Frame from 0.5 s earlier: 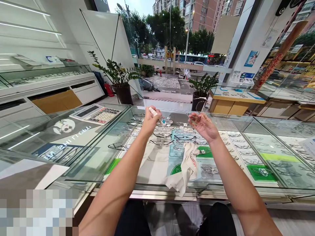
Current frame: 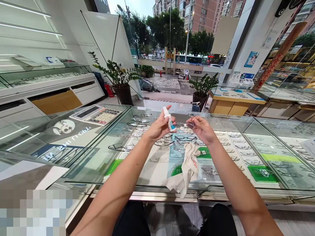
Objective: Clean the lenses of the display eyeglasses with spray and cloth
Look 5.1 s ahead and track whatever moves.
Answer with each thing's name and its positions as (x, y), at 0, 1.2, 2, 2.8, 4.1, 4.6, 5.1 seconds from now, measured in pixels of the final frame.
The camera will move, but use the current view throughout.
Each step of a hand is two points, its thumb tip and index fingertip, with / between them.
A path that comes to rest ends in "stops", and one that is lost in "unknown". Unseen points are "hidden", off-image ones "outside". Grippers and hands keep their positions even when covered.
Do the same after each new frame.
small white spray bottle: (168, 119) (176, 129) (149, 118) hidden (151, 121) stops
cream cleaning cloth: (186, 170) (186, 170) (186, 170) (186, 170) (178, 145) (179, 141) (178, 140)
left hand: (169, 115)/(172, 109) (184, 130)/(178, 130) (152, 119)/(149, 117) (157, 114)/(153, 111) (174, 119)/(172, 122) (181, 122)/(178, 126) (182, 124)/(180, 128)
right hand: (194, 120)/(193, 121) (188, 123)/(187, 123) (194, 119)/(194, 120) (196, 118)/(196, 118) (198, 117)/(198, 117) (193, 119)/(193, 120) (190, 121)/(190, 122)

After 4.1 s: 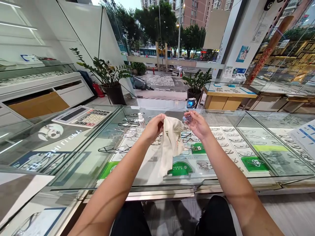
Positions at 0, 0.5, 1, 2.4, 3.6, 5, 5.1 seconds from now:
cream cleaning cloth: (170, 143) (171, 139) (169, 138) (173, 136) (175, 138) (167, 132) (167, 132)
thin gold-rimmed eyeglasses: (189, 112) (186, 113) (183, 114) (178, 120) (179, 118) (175, 125) (175, 125)
left hand: (166, 117)/(164, 120) (173, 120)/(170, 124) (174, 121)/(172, 126) (184, 131)/(180, 133) (179, 126)/(179, 131) (166, 115)/(169, 122) (168, 116)/(170, 124)
right hand: (190, 113)/(190, 114) (185, 116)/(185, 117) (182, 117)/(183, 119) (179, 121)/(179, 122) (182, 120)/(181, 121) (177, 126)/(177, 129) (177, 126)/(178, 129)

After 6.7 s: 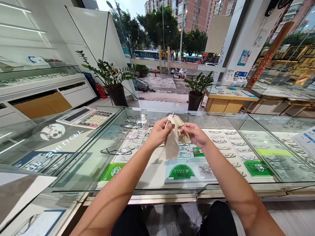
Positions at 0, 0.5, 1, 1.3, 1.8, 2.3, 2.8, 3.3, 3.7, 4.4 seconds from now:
cream cleaning cloth: (173, 136) (172, 138) (182, 151) (182, 159) stops
thin gold-rimmed eyeglasses: (180, 128) (178, 128) (192, 116) (190, 117) (179, 124) (179, 125) (181, 117) (177, 68) (180, 71) (187, 76)
left hand: (176, 124)/(177, 123) (169, 119)/(172, 125) (187, 135)/(187, 136) (181, 130)/(179, 131) (182, 131)/(176, 113) (181, 129)/(176, 116) (176, 122)/(163, 109) (173, 78)/(147, 55) (178, 85)/(151, 60) (185, 93)/(159, 66)
right hand: (182, 128)/(181, 131) (180, 131)/(181, 134) (199, 116)/(198, 118) (197, 116)/(196, 120) (186, 127)/(187, 132) (188, 122)/(187, 128) (200, 112)/(199, 120) (207, 87)/(211, 71) (209, 93)/(212, 75) (225, 77)/(217, 86)

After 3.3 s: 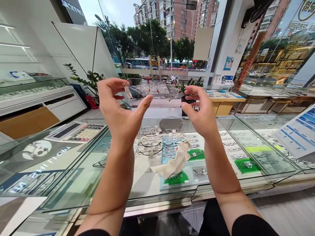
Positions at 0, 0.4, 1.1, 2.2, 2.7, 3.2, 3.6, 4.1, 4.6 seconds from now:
thin gold-rimmed eyeglasses: (155, 90) (149, 94) (145, 100) (145, 99) (148, 100) (149, 99) (153, 97) (157, 97) (161, 98)
left hand: (152, 98)/(129, 82) (155, 105)/(131, 87) (162, 110)/(139, 91) (165, 112)/(146, 91) (165, 110)/(145, 91) (163, 109)/(140, 88) (160, 104)/(141, 86) (156, 97)/(149, 88) (167, 97)/(174, 105)
right hand: (182, 103)/(184, 89) (182, 109)/(183, 94) (192, 96)/(189, 101) (197, 94)/(195, 94) (196, 94)/(193, 93) (192, 95)/(189, 94) (192, 94)/(189, 92) (193, 95)/(186, 93) (175, 107)/(173, 103)

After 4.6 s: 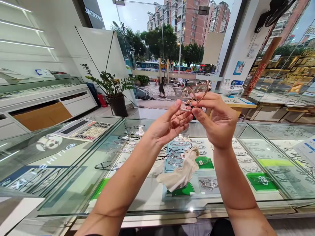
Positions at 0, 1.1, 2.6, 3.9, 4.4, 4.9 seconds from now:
thin gold-rimmed eyeglasses: (193, 98) (179, 110) hidden (116, 158) stops
thin metal-rimmed eyeglasses: hidden hidden hidden (170, 126) (179, 128) (176, 131)
left hand: (182, 99)/(188, 108) (200, 182)/(195, 184) unknown
right hand: (194, 111)/(192, 105) (180, 108)/(182, 111) (116, 154)/(119, 158) (170, 132)/(174, 130) (181, 133)/(182, 132) (178, 131)/(179, 137)

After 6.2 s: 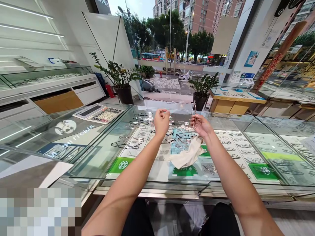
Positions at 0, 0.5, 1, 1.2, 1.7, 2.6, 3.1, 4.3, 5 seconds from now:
small white spray bottle: (151, 119) (150, 118) (153, 112) (161, 111) (174, 115) (171, 118) (174, 121) (150, 117) (152, 119)
thin metal-rimmed eyeglasses: (194, 115) (197, 114) (198, 113) (198, 113) (199, 112) (184, 119) (185, 117) (191, 114) (192, 114)
left hand: (168, 111)/(166, 112) (153, 118)/(149, 111) (155, 109)/(155, 106) (166, 107)/(165, 106) (180, 116)/(178, 111) (178, 112)/(177, 120) (182, 118)/(177, 123) (153, 120)/(149, 115) (155, 116)/(144, 108)
right hand: (194, 115)/(196, 115) (198, 113)/(198, 113) (200, 112)/(200, 113) (199, 112)/(200, 112) (200, 112)/(200, 113) (183, 121)/(184, 121) (188, 117)/(189, 119) (190, 115)/(192, 117) (191, 115)/(192, 117)

